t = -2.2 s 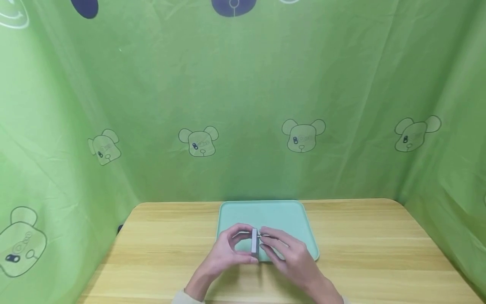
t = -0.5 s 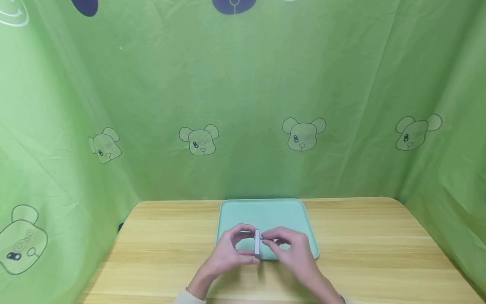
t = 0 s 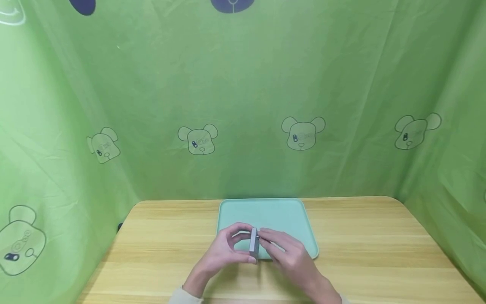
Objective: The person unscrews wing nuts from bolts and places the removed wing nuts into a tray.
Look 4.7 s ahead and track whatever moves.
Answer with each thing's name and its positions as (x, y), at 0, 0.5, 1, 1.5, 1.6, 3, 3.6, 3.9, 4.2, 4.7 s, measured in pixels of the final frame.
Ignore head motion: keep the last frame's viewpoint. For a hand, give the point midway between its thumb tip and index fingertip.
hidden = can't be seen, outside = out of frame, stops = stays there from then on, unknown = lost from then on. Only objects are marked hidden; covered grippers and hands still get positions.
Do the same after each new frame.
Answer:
right hand: (274, 240) (271, 239) (278, 228) (276, 236) (276, 236) (274, 242) (276, 229) (276, 233) stops

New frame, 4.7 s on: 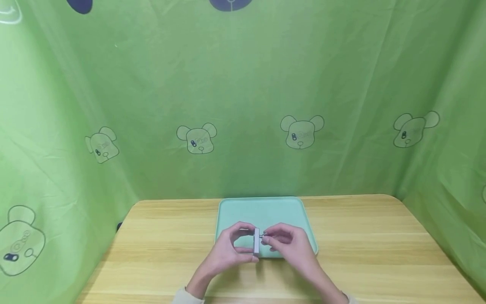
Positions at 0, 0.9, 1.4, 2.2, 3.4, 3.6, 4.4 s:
gray metal block with bolt: (257, 242) (254, 240) (254, 239) (257, 244) (256, 240) (256, 236) (254, 232)
silver wing nut: (264, 237) (261, 233) (262, 234) (265, 240) (262, 232) (262, 229) (261, 223)
left hand: (269, 243) (267, 241) (266, 240) (269, 244) (269, 239) (268, 236) (266, 233)

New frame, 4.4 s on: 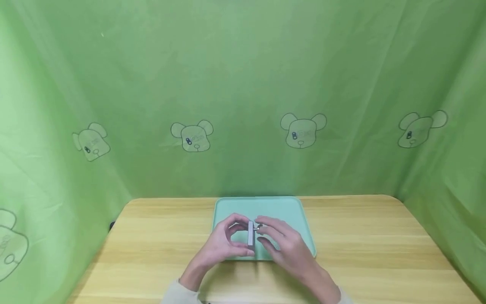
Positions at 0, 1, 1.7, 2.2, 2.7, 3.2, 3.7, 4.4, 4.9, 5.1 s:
silver wing nut: (258, 227) (263, 237) (260, 232) (258, 232) (261, 229) (264, 234) (265, 235) (262, 233) stops
right hand: (269, 233) (274, 233) (271, 233) (275, 237) (275, 228) (277, 228) (276, 231) (275, 235) stops

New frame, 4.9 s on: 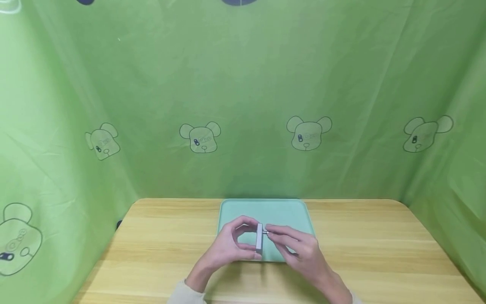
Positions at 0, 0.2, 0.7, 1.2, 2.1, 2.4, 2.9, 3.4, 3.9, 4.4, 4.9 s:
silver wing nut: (267, 231) (268, 231) (269, 236) (272, 241) (274, 242) (271, 238) (267, 233) (266, 232) (268, 231) (271, 237) (272, 239)

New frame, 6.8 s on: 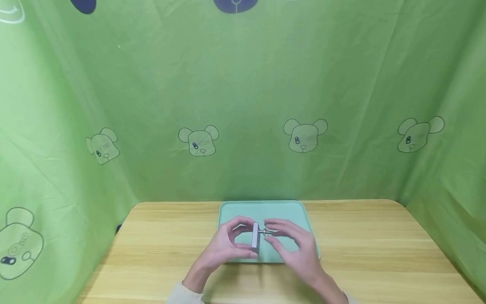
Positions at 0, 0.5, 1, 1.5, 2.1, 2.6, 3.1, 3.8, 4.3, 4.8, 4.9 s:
silver wing nut: (266, 231) (268, 235) (270, 241) (268, 236) (266, 234) (264, 233) (268, 234) (271, 238) (271, 239) (269, 237) (268, 236)

